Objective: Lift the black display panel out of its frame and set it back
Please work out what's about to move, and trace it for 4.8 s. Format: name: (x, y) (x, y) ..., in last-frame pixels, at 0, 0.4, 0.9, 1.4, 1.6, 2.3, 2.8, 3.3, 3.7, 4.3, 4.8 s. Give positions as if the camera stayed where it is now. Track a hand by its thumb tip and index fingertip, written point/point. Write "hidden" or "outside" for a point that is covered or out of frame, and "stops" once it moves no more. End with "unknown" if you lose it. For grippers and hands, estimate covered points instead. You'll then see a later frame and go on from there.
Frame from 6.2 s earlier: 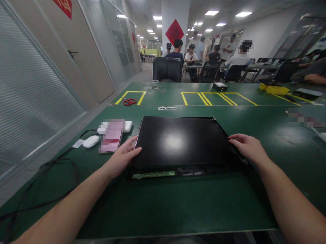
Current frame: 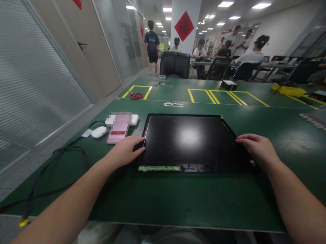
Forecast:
left hand: (145, 148)/(146, 141) (144, 148)/(146, 141) (144, 148)/(145, 136) (144, 147)/(142, 140) (144, 147)/(141, 139) (143, 144)/(145, 139) (143, 140)/(146, 130) (142, 139)/(143, 131) (150, 139)/(141, 128) (145, 134)/(152, 129) (149, 140)/(153, 132)

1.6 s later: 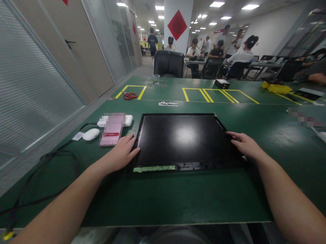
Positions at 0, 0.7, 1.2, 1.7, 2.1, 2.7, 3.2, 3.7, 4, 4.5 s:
black display panel: (182, 137) (182, 136) (182, 133) (182, 133) (182, 133) (180, 131) (181, 131) (182, 132) (181, 131) (184, 127)
left hand: (140, 148)/(137, 140) (138, 145)/(140, 139) (137, 141)/(140, 130) (137, 139)/(137, 131) (145, 139)/(135, 128) (140, 134)/(147, 130) (144, 141)/(148, 132) (144, 142)/(148, 134) (142, 141)/(146, 133) (141, 143)/(146, 126)
right hand: (230, 140)/(225, 134) (229, 140)/(225, 136) (229, 140)/(225, 136) (229, 140)/(225, 136) (229, 140)/(225, 135) (229, 140)/(225, 135) (230, 140)/(225, 135) (229, 140)/(225, 136) (229, 140)/(225, 135) (231, 134)/(233, 132)

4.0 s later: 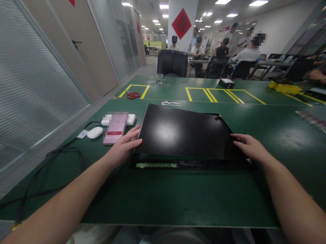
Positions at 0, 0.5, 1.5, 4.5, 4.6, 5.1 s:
black display panel: (184, 131) (187, 127) (199, 130) (253, 121) (247, 120) (223, 121)
left hand: (144, 140)/(149, 132) (143, 142)/(148, 125) (142, 137)/(150, 131) (151, 171)/(158, 142) stops
right hand: (233, 141)/(229, 136) (235, 136)/(237, 133) (262, 131)/(251, 128) (257, 136)/(266, 133) (254, 135)/(261, 132) (242, 136)/(245, 131)

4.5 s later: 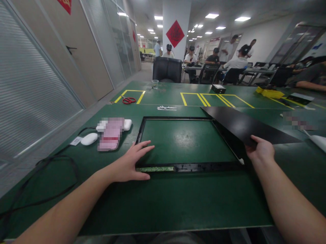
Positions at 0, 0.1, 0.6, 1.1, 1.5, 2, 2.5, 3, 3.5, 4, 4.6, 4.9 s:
black display panel: (243, 124) (238, 123) (216, 124) (210, 128) (197, 131) (179, 130) (173, 131) (178, 137) (180, 138) stops
left hand: (148, 176)/(155, 147) (149, 176)/(154, 146) (148, 177)/(155, 146) (135, 139)/(133, 126) (129, 136)/(130, 130) (133, 138)/(135, 129) (135, 139)/(136, 129) (142, 145)/(143, 135) (143, 144)/(146, 137) (141, 145)/(145, 137) (141, 148)/(143, 137) (143, 150)/(142, 137)
right hand: (248, 138)/(256, 135) (245, 137)/(251, 134) (235, 138)/(237, 133) (245, 140)/(244, 132) (248, 144)/(241, 130) (236, 140)/(228, 132) (233, 135)/(231, 128) (235, 133)/(233, 130) (233, 134)/(232, 131) (231, 134)/(230, 131) (227, 137)/(226, 134) (226, 139)/(226, 136)

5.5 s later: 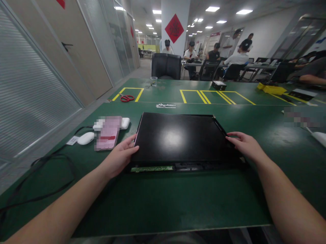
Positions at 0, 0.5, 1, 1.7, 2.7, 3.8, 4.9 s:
left hand: (142, 148)/(140, 134) (143, 147)/(142, 134) (142, 150)/(140, 140) (142, 147)/(141, 142) (139, 164)/(147, 153) (138, 163)/(147, 154) (143, 162)/(150, 149)
right hand: (226, 138)/(226, 137) (225, 138)/(225, 137) (226, 138)/(225, 137) (227, 137)/(226, 138) (229, 138)/(227, 139) (229, 138)/(227, 139) (221, 142)/(217, 137)

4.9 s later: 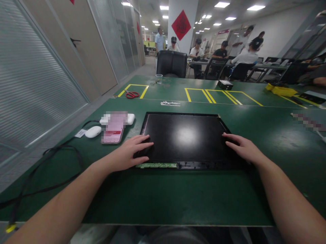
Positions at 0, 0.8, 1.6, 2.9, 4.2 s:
black display panel: (184, 136) (184, 136) (185, 134) (183, 133) (187, 128)
left hand: (147, 158)/(153, 145) (145, 149)/(146, 134) (142, 142)/(141, 124) (146, 143)/(149, 132) (147, 143)/(148, 125)
right hand: (225, 142)/(221, 137) (232, 138)/(230, 133) (230, 141)/(228, 139) (230, 141)/(228, 138) unknown

